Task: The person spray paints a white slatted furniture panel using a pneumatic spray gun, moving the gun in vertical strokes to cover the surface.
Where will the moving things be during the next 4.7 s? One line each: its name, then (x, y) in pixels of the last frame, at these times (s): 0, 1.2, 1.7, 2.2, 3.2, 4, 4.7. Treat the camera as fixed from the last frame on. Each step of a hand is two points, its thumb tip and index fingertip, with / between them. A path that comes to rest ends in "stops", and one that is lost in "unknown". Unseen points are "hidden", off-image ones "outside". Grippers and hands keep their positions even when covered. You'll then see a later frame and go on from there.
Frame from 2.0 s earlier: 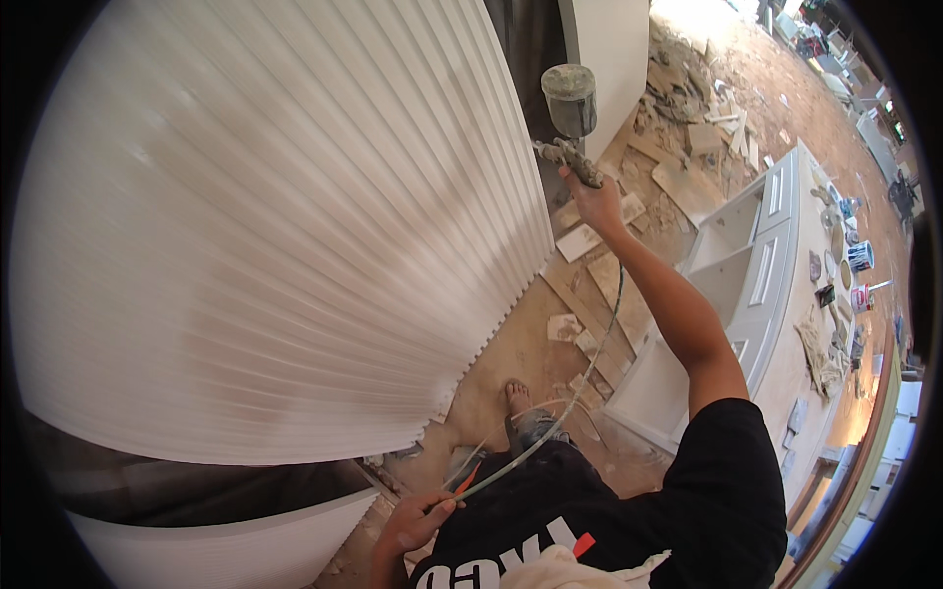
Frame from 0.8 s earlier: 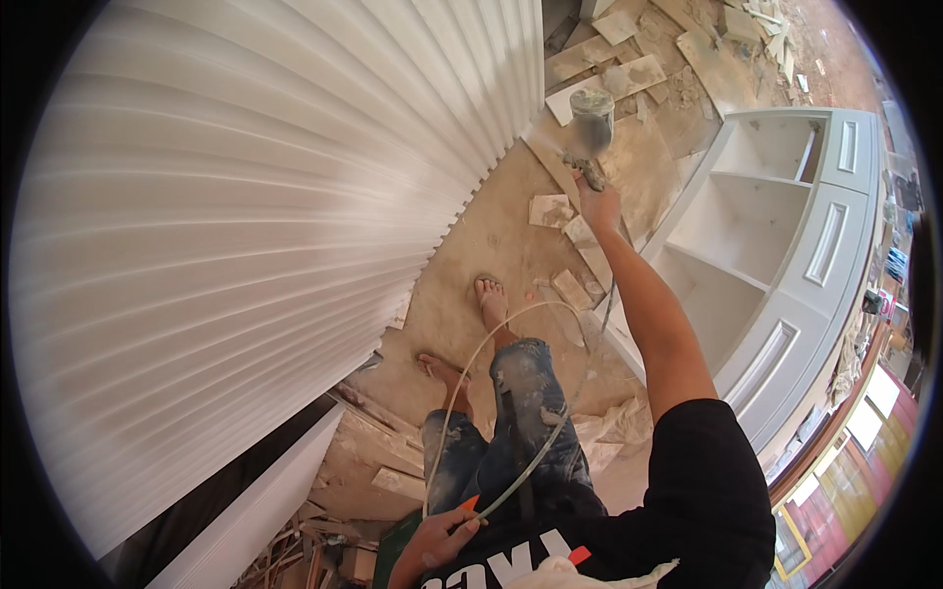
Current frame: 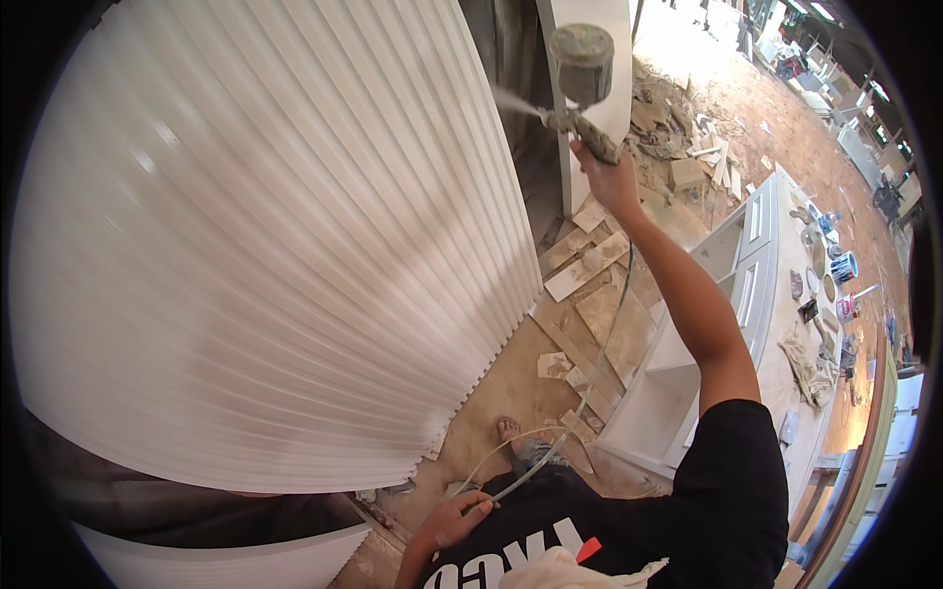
pneumatic spray gun with paint cup: (576, 118) (597, 122) (576, 75) outside (766, 82) outside hidden
green air hose: (584, 398) (611, 388) (627, 365) (596, 286) (582, 569) (596, 423) (576, 270)
left hand: (491, 505)/(492, 507) (494, 508)/(496, 506) (493, 495)/(494, 493) (484, 475)/(490, 477) (641, 390)/(663, 353) (548, 492)/(548, 480) (467, 475)/(462, 467)
right hand: (572, 144)/(577, 146) (593, 142)/(602, 157) (579, 100)/(592, 123) outside (733, 239)/(611, 263) (356, 31)/(458, 121) unknown

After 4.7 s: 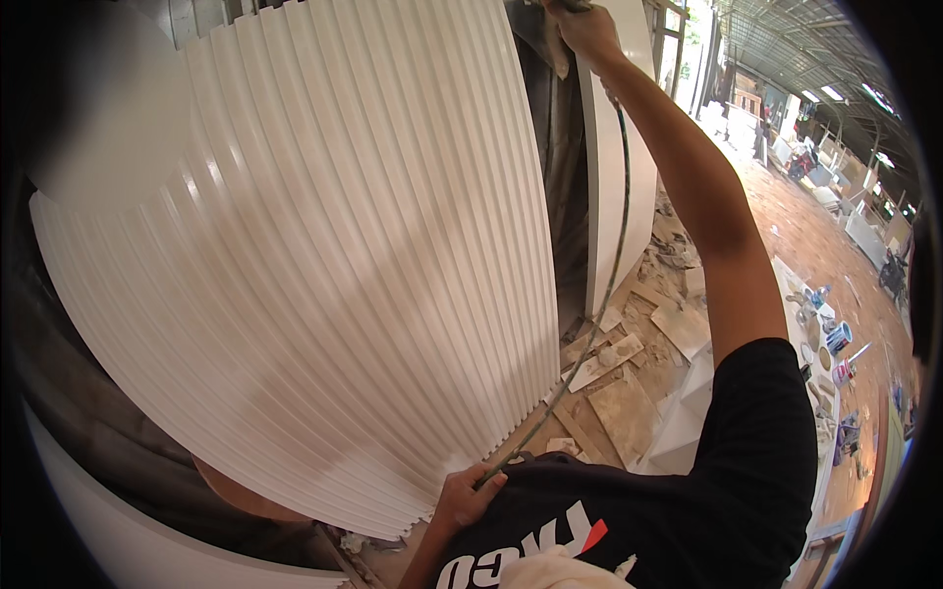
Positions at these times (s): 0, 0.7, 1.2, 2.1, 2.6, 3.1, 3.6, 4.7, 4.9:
pneumatic spray gun with paint cup: (569, 4) (554, 119) (560, 273) (558, 402) (552, 359) (550, 215) (534, 56) (546, 282) (553, 324)
green air hose: (603, 312) (590, 381) (568, 469) (562, 518) (561, 500) (576, 424) (561, 347) (553, 488) (555, 505)
left hand: (502, 477)/(495, 477) (466, 527)/(461, 529) (477, 567)/(472, 571) (528, 569)/(525, 582) (506, 571)/(505, 575) (473, 542)/(471, 541) (460, 525)/(463, 521) (436, 581)/(439, 583) (453, 583)/(453, 587)
right hand: (539, 1)/(557, 17) (540, 138)/(554, 138) (554, 289)/(563, 297) (551, 410)/(559, 414) (547, 372)/(555, 377) (539, 236)/(551, 243) (516, 80)/(534, 84) (536, 299)/(548, 305) (546, 338)/(557, 345)

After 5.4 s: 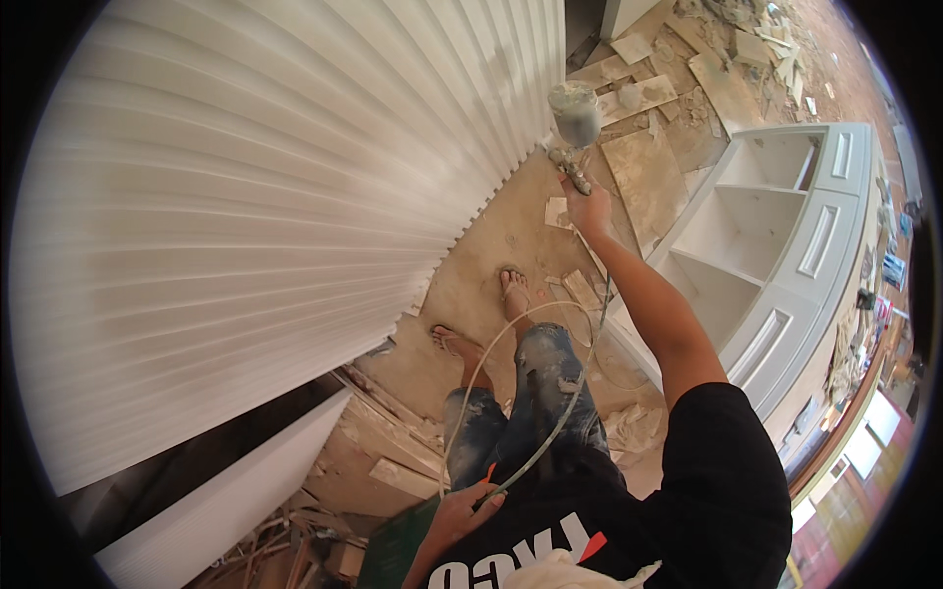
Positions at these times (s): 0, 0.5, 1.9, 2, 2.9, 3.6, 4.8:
pneumatic spray gun with paint cup: (570, 155) (569, 174) hidden hidden (754, 53) hidden hidden
green air hose: (575, 398) (583, 384) (701, 422) (703, 416) (725, 475) (709, 432) (801, 373)
left hand: (502, 496)/(498, 491) (517, 475)/(513, 474) (470, 546)/(473, 518) (471, 544)/(474, 516) (514, 543)/(509, 516) (525, 538)/(519, 514) (537, 533)/(534, 500)

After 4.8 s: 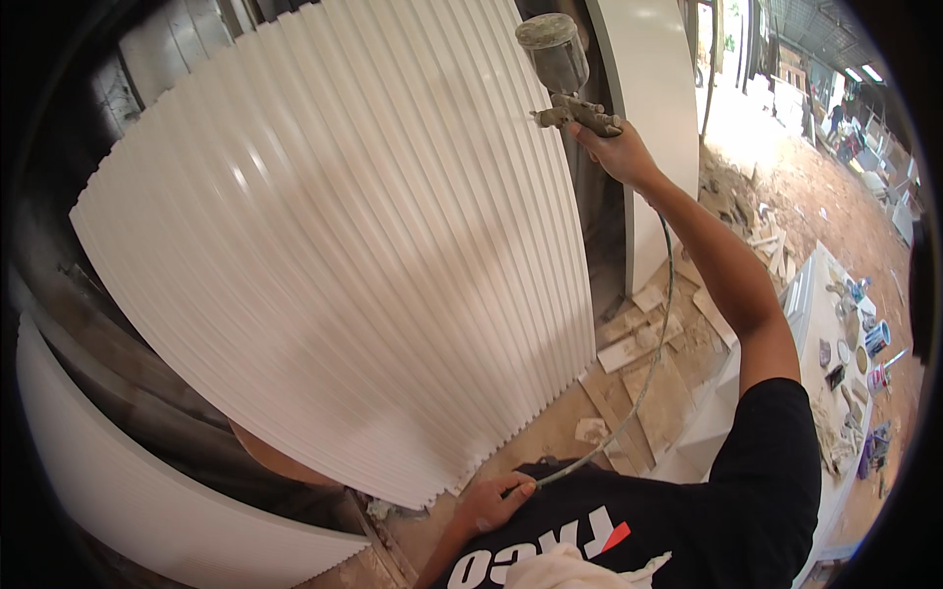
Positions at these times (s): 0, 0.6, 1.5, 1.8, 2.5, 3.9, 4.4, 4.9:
pneumatic spray gun with paint cup: (569, 107) outside (581, 313) (581, 361) (581, 402) (603, 387) (614, 374) (596, 398)
green air hose: (654, 364) (615, 314) (602, 467) (585, 482) (571, 513) (599, 504) (592, 513) (610, 492)
left hand: (531, 485)/(531, 482) (525, 475)/(528, 473) (519, 523)/(517, 526) (530, 526)/(528, 534) (523, 553)/(521, 560) (554, 549)/(550, 555) (558, 543)/(553, 549) (560, 537)/(557, 546)
right hand: (572, 128)/(589, 149) outside/(557, 20) (578, 328)/(585, 332) (575, 374)/(582, 382) (574, 410)/(583, 416) (598, 397)/(602, 402) (606, 386)/(609, 390) (595, 406)/(602, 412)

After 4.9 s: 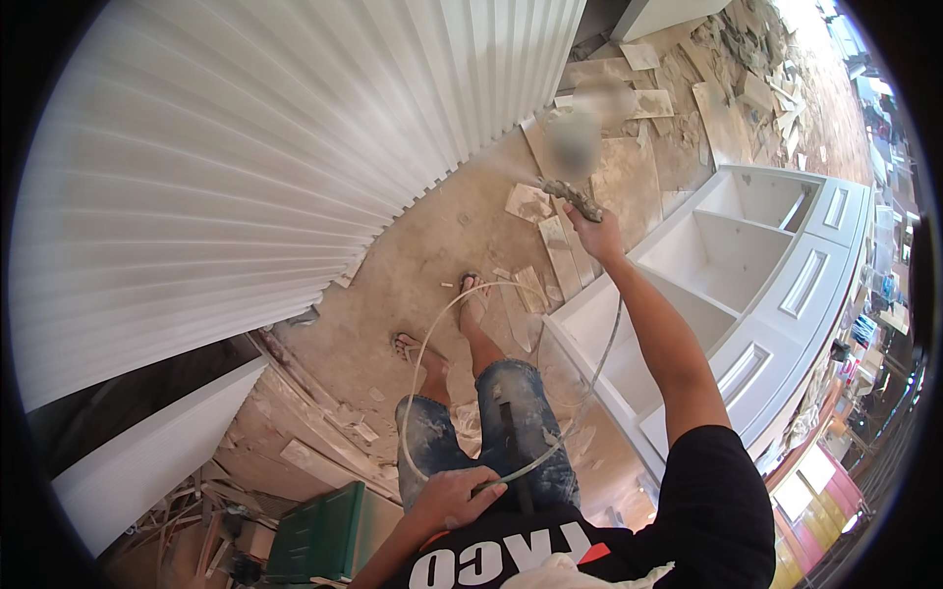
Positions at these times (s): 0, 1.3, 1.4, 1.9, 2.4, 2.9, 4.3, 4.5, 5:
pneumatic spray gun with paint cup: (570, 188) hidden hidden hidden (686, 46) (538, 169) hidden hidden hidden
green air hose: (584, 403) (888, 407) (890, 415) (800, 473) (670, 478) (572, 409) (639, 569) outside outside
left hand: (503, 488)/(495, 484) outside/(458, 575) outside/(460, 579) outside/(451, 581) (480, 580)/(471, 560) (503, 511)/(498, 507) outside/(363, 559) outside/(344, 561) (300, 575)/(316, 553)

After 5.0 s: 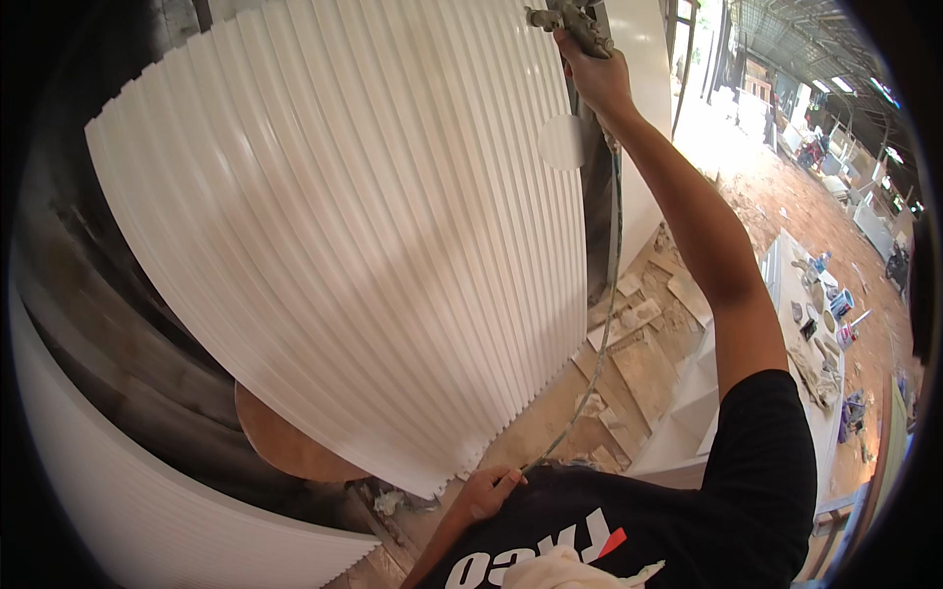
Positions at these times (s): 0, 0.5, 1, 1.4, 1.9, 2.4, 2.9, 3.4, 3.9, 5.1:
pneumatic spray gun with paint cup: (572, 21) (567, 248) (567, 350) (568, 381) (565, 379) (569, 272) (554, 77) (539, 18) (544, 226) (558, 399)
green air hose: (603, 350) (603, 441) (598, 466) (594, 472) (597, 471) (613, 426) (603, 362) (580, 355) (600, 418) (589, 486)
left hand: (516, 473)/(519, 483) (526, 512)/(525, 520) (562, 523)/(560, 532) (569, 517)/(568, 530) (562, 518)/(560, 528) (522, 510)/(516, 516) (485, 488)/(486, 494) (477, 488)/(482, 497) (496, 504)/(495, 512) (553, 530)/(553, 541)
right hand: (555, 37)/(565, 60) (561, 261)/(571, 272) (560, 362)/(567, 364) (561, 392)/(568, 395) (561, 388)/(569, 392) (567, 289)/(572, 286) (543, 99)/(559, 117) (522, 37)/(539, 69) (543, 246)/(550, 245) (553, 409)/(563, 411)

